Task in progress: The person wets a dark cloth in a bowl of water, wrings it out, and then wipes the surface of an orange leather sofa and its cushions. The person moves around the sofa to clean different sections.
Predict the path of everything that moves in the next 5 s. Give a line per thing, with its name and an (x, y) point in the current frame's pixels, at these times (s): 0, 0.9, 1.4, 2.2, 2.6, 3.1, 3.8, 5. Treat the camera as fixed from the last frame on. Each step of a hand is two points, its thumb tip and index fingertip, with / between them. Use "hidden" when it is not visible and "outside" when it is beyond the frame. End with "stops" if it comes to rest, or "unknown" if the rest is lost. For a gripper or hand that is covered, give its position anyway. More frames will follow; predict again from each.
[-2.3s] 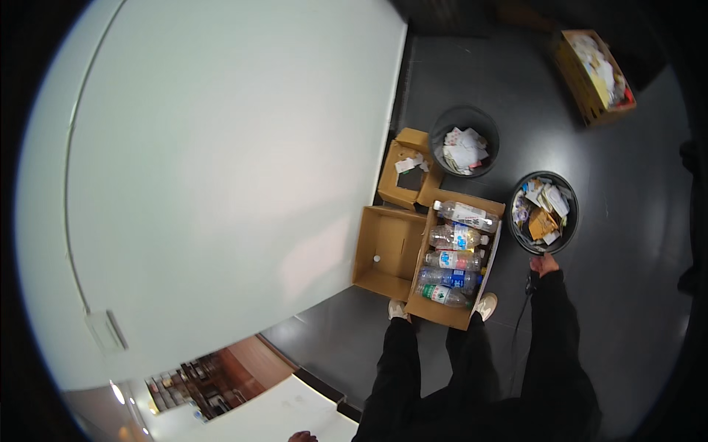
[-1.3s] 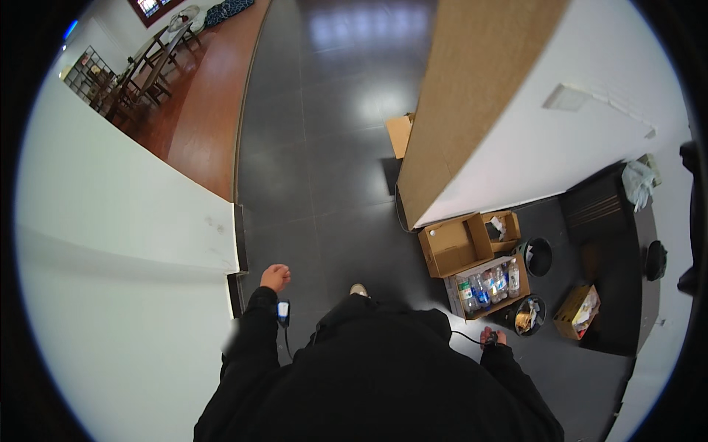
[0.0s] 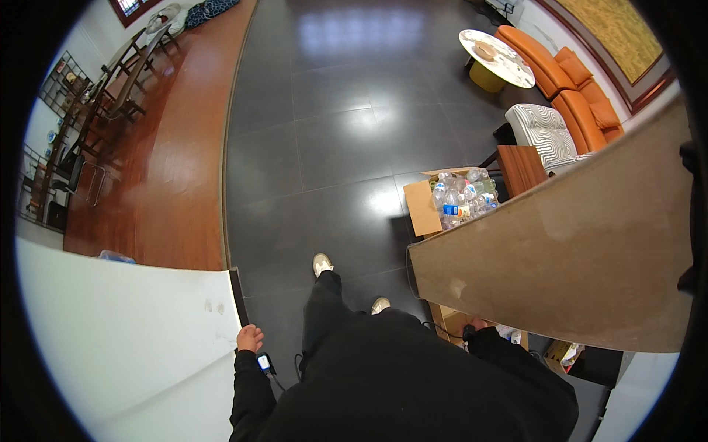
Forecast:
left hand: (252, 326)/(254, 325) (248, 195)/(249, 199) (279, 143)/(279, 147) (335, 82)/(333, 86) (372, 69)/(370, 73) (407, 67)/(406, 70) (444, 56)/(442, 58) (479, 58)/(476, 61)
right hand: (467, 323)/(470, 323) (444, 233)/(440, 239) (461, 169)/(458, 173) (486, 142)/(484, 149) (504, 116)/(501, 121) (513, 110)/(511, 115) (519, 81)/(517, 83) (498, 60)/(497, 62)

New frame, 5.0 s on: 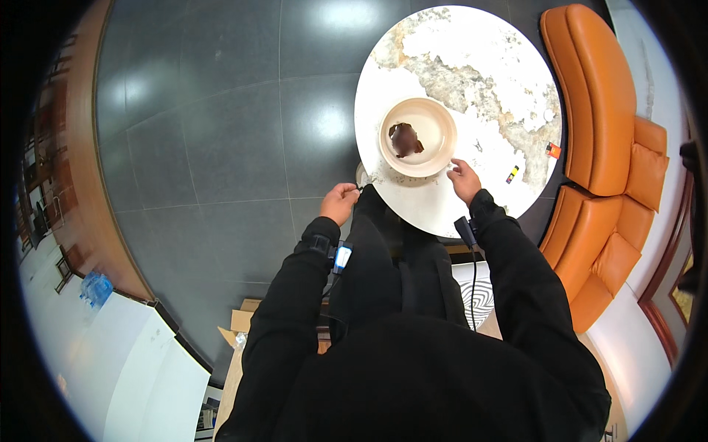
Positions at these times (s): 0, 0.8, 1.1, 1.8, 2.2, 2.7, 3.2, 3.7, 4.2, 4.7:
dark brown cloth: (405, 140) (411, 140) (422, 151) (407, 134) (413, 149) (414, 138) (414, 148) (414, 143) (411, 141) (419, 145)
left hand: (356, 192)/(354, 188) (401, 136)/(389, 134) (407, 134)/(411, 136) (399, 136)/(398, 136) (399, 135)/(406, 136) (399, 139)/(402, 141) (397, 128)/(403, 132) (397, 132)/(406, 133) (395, 129)/(404, 131) (405, 132)/(415, 138)
right hand: (448, 171)/(453, 160) (420, 146)/(414, 143) (427, 143)/(421, 151) (409, 140)/(413, 137) (415, 146)/(414, 156) (421, 129)/(427, 127) (416, 147)/(414, 148) (418, 125)/(424, 126) (419, 141)/(414, 145) (422, 128)/(420, 138)

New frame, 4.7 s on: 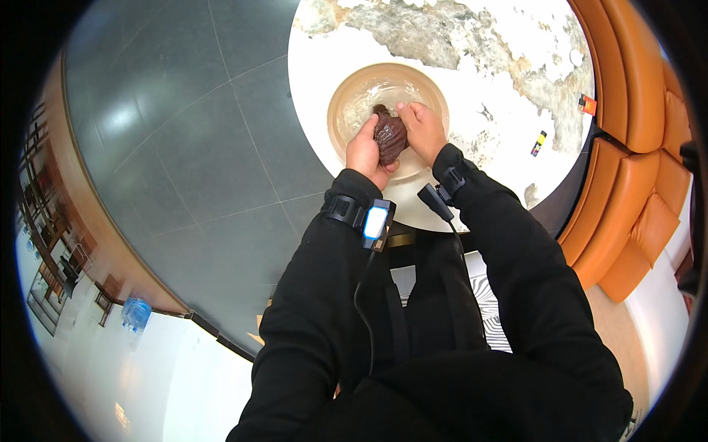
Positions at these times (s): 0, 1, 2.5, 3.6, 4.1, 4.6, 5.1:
dark brown cloth: (389, 136) (391, 129) (406, 145) (387, 138) (385, 130) (395, 114) (386, 152)
left hand: (370, 117)/(386, 123) (407, 130)/(395, 112) (368, 158)/(408, 122) (374, 139)/(368, 130) (382, 147)/(378, 148) (353, 153)/(376, 121) (377, 157)/(379, 141)
right hand: (394, 105)/(397, 118) (406, 101)/(375, 114) (409, 126)/(383, 118) (386, 148)/(382, 140) (392, 134)/(388, 127) (391, 140)/(403, 141) (382, 177)/(385, 173)

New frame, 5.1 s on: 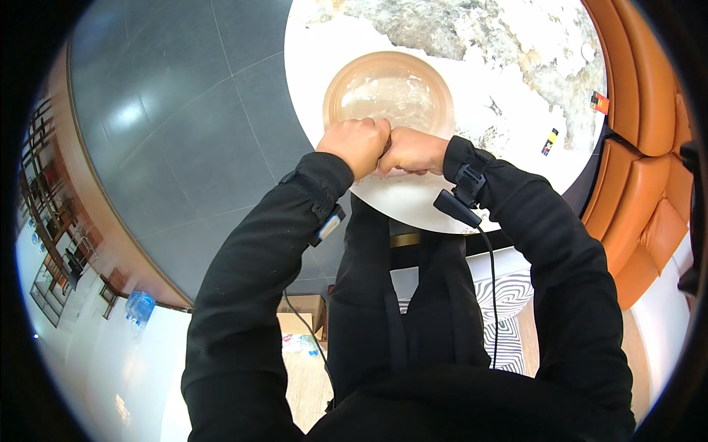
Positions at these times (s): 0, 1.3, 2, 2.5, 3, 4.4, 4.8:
dark brown cloth: (386, 147) (391, 132) (403, 142) (398, 146) (391, 129) (400, 143) (396, 143)
left hand: (377, 152)/(379, 135) (371, 155)/(406, 130) (387, 149)/(385, 143) (395, 165)/(397, 161) (384, 152)/(379, 118) (397, 169)/(404, 159) (400, 168)/(406, 153)
right hand: (381, 173)/(384, 170) (391, 158)/(403, 155) (396, 162)/(396, 156) (404, 147)/(400, 142) (394, 139)/(383, 120) (408, 146)/(402, 138) (405, 144)/(397, 131)

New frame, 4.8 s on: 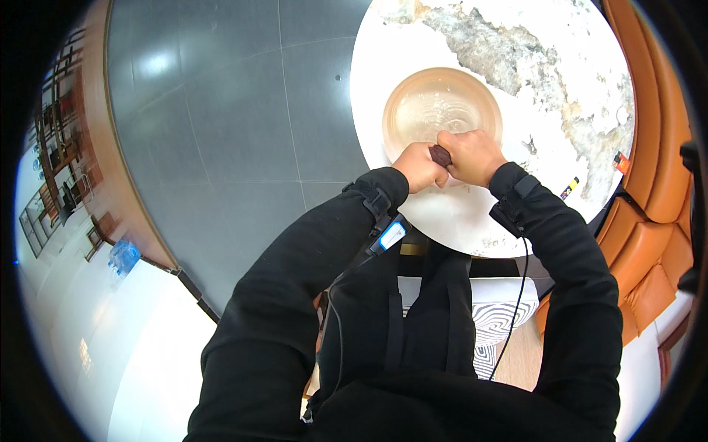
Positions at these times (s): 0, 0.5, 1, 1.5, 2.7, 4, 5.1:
dark brown cloth: (440, 156) (419, 145) (380, 174) (253, 259) (82, 74) hidden hidden
left hand: (439, 180)/(446, 167) (427, 157)/(416, 151) (377, 206)/(372, 183) (239, 267)/(241, 240) (78, 75)/(82, 71) unknown
right hand: (448, 158)/(444, 145) (442, 153)/(461, 119) (418, 163)/(409, 152) (249, 251)/(248, 239) unknown

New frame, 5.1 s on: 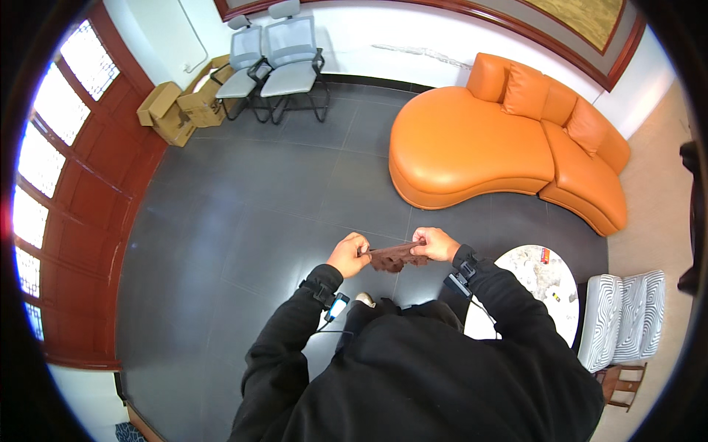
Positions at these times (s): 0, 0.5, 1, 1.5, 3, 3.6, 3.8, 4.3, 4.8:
dark brown cloth: (395, 257) (406, 216) (433, 167) (448, 158) (439, 137) (441, 134) (439, 135) (428, 162) (445, 164)
left hand: (368, 256)/(361, 252) (382, 202)/(387, 198) (409, 175)/(409, 170) (430, 147)/(427, 146) (441, 144)/(437, 129) (443, 136)/(441, 121) (439, 141)/(438, 127) (428, 176)/(422, 163) (449, 173)/(443, 161)
right hand: (413, 253)/(415, 245) (427, 208)/(433, 209) (452, 175)/(455, 178) (471, 158)/(469, 160) (440, 137)/(442, 129) (442, 133)/(445, 123) (438, 137)/(442, 128) (427, 169)/(428, 160) (450, 167)/(450, 159)

